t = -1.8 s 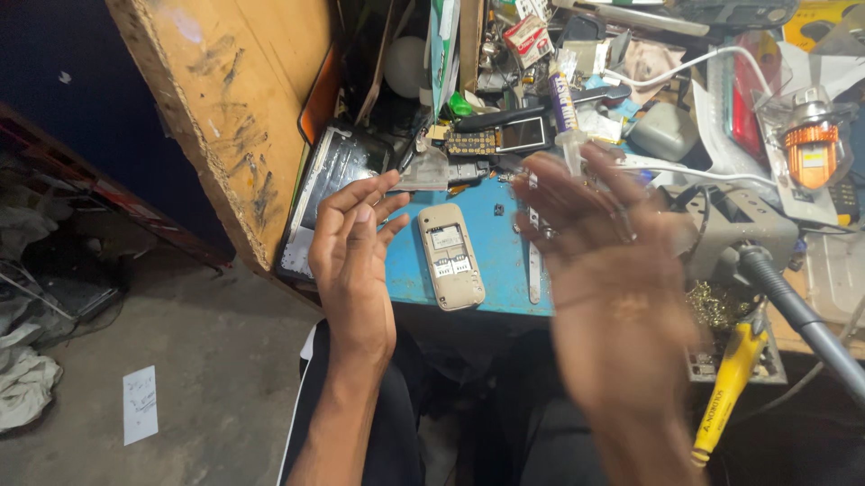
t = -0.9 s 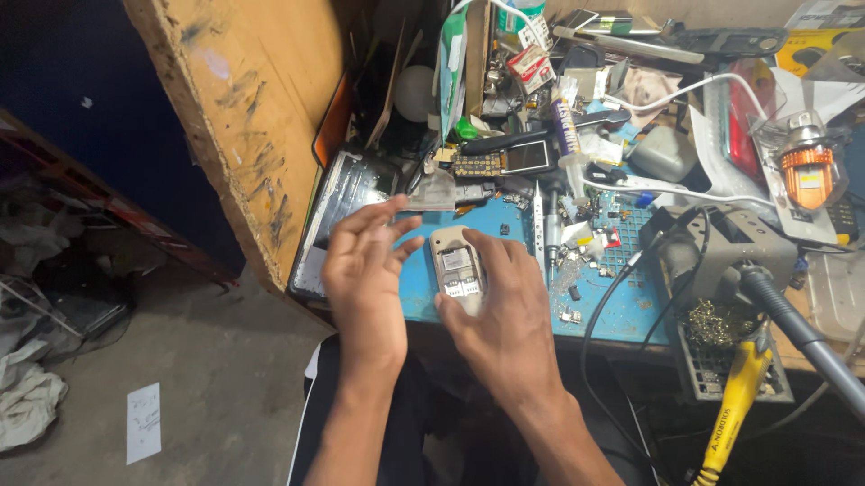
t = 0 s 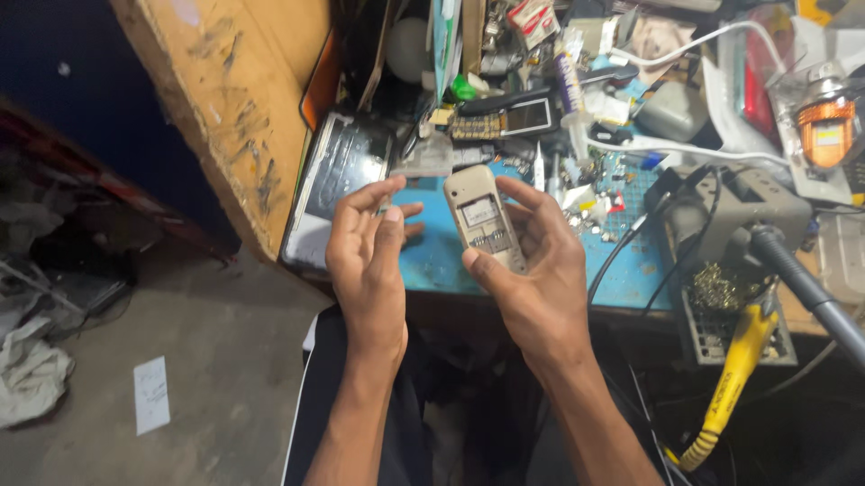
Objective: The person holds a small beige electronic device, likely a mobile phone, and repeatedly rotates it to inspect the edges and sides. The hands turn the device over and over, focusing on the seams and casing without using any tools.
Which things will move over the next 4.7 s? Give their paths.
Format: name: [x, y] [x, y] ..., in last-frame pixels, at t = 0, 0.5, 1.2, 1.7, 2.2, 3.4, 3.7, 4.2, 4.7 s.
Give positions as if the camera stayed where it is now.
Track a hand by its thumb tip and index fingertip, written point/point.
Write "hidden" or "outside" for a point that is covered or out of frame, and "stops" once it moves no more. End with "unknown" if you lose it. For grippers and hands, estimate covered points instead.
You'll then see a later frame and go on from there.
beige mobile phone: [485, 224] [470, 240] [463, 228] [466, 215] [468, 215] [470, 215] [471, 211] [495, 217] [495, 207]
left hand: [395, 213]/[393, 189] [446, 202]/[453, 194] [434, 210]/[441, 182] [476, 222]/[450, 170] [462, 216]/[445, 165] [476, 205]/[463, 166] [449, 203]/[453, 146] [487, 199]/[482, 154] [501, 204]/[479, 162]
right hand: [463, 260]/[494, 186] [481, 248]/[488, 195] [485, 237]/[475, 206] [467, 250]/[461, 202] [473, 244]/[464, 200] [477, 244]/[465, 202] [484, 238]/[466, 203] [526, 214]/[474, 201] [518, 224]/[478, 199]

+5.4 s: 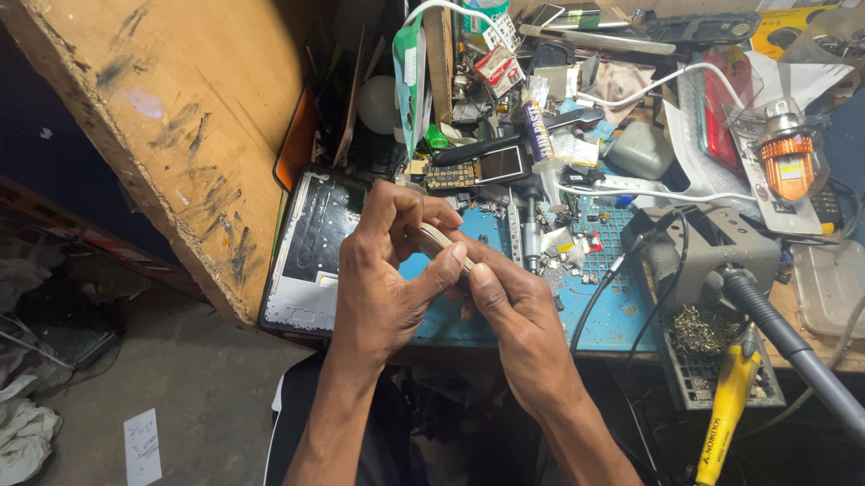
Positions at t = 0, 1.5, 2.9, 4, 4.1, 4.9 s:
beige mobile phone: [447, 255] [471, 250] [464, 260] [468, 243] [466, 244] [430, 247]
left hand: [470, 244]/[425, 227] [452, 266]/[425, 252] [463, 285]/[460, 259] [488, 258]/[451, 218] [485, 258]/[448, 218] [420, 252]/[400, 217]
right hand: [472, 268]/[443, 239] [489, 254]/[498, 219] [486, 267]/[479, 198] [461, 262]/[473, 219] [461, 266]/[467, 213] [437, 260]/[419, 204]

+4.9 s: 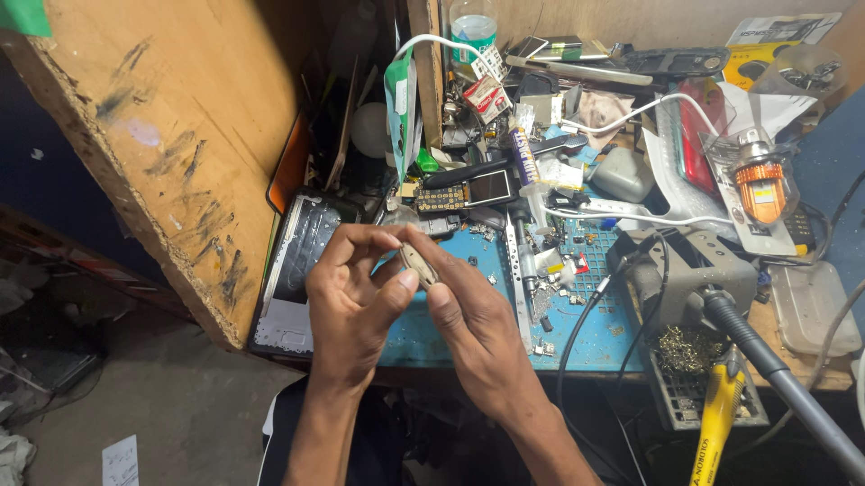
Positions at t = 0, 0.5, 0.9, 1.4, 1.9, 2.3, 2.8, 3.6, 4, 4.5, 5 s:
beige mobile phone: [423, 273] [428, 287] [433, 275] [444, 255] [450, 255] [454, 250] [452, 249] [462, 242] stops
left hand: [412, 277]/[394, 243] [394, 281]/[394, 256] [407, 265]/[395, 246] [432, 245]/[411, 220] [443, 244]/[391, 218] [447, 245]/[410, 212] [457, 252]/[424, 207] [471, 251]/[450, 218] [472, 250]/[448, 219] [466, 252]/[448, 217] [475, 247]/[456, 211]
right hand: [430, 286]/[413, 230] [410, 301]/[416, 243] [422, 285]/[428, 231] [441, 265]/[441, 217] [450, 265]/[446, 215] [457, 263]/[452, 214] [458, 266]/[449, 213] [477, 256]/[462, 207] [476, 254]/[463, 204] stops

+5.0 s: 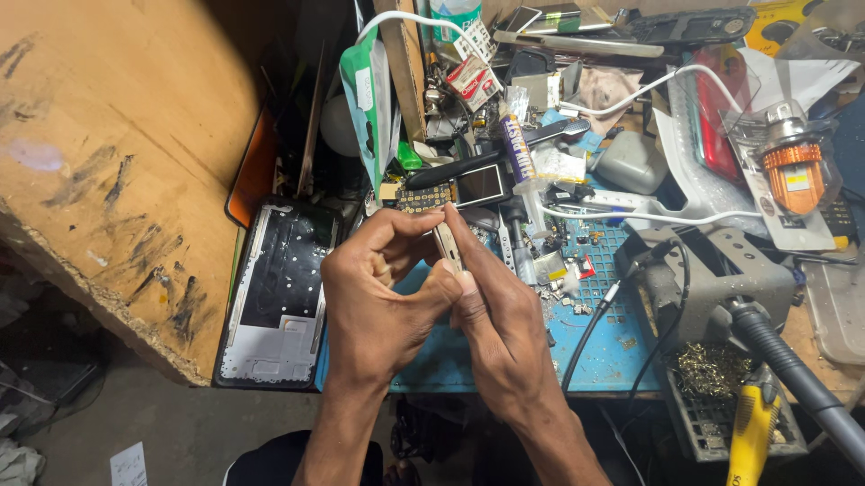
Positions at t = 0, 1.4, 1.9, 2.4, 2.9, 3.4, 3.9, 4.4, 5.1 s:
beige mobile phone: [449, 251] [461, 240] [455, 243] [444, 235] [429, 237] [419, 253] [411, 268] [448, 297] [447, 297]
left hand: [464, 264]/[441, 221] [465, 252]/[454, 215] [459, 248]/[444, 215] [460, 239]/[434, 213] [421, 240]/[405, 219] [411, 238]/[389, 238] [403, 227]/[392, 246] [457, 279]/[422, 226] [433, 255]/[420, 219]
right hand: [457, 274]/[456, 210] [469, 259]/[463, 199] [468, 259]/[457, 199] [454, 254]/[452, 190] [435, 253]/[421, 203] [416, 267]/[399, 233] [416, 275]/[396, 235] [478, 263]/[419, 225] [461, 289]/[416, 219]

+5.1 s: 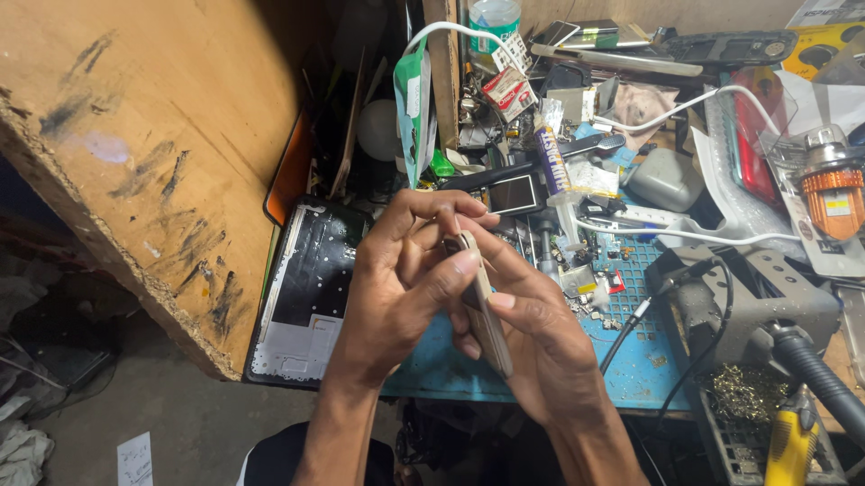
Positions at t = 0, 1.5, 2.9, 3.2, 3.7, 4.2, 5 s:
beige mobile phone: [484, 304] [460, 267] [485, 309] [479, 312] stops
left hand: [474, 260]/[463, 224] [455, 270]/[442, 233] [469, 257]/[454, 246] [449, 253]/[445, 240] [451, 278]/[440, 245] [463, 284]/[420, 202] [469, 294]/[422, 187]
right hand: [501, 296]/[452, 224] [462, 290]/[457, 226] [484, 278]/[447, 241] [490, 301]/[449, 233] [485, 309]/[449, 237] [487, 295]/[451, 239] [486, 297]/[451, 239]

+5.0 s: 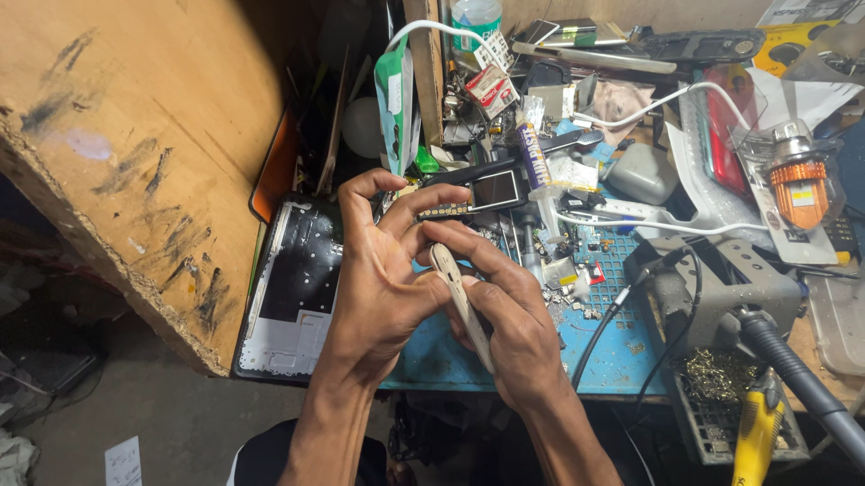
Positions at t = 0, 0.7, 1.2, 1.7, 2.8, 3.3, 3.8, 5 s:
beige mobile phone: [462, 306] [463, 306] [435, 249] [457, 249] [431, 256] [431, 261] [432, 257] [447, 265]
left hand: [450, 285]/[401, 181] [450, 282]/[416, 184] [367, 254]/[372, 238] [454, 272]/[437, 224] [430, 268]/[413, 206] [425, 263]/[408, 188] [444, 274]/[428, 198] [473, 316]/[432, 189]
right hand: [468, 288]/[432, 232] [466, 281]/[436, 229] [504, 258]/[453, 226] [467, 264]/[455, 235] [448, 284]/[424, 224] [451, 279]/[424, 224] [445, 273]/[427, 225] [451, 279]/[436, 218]

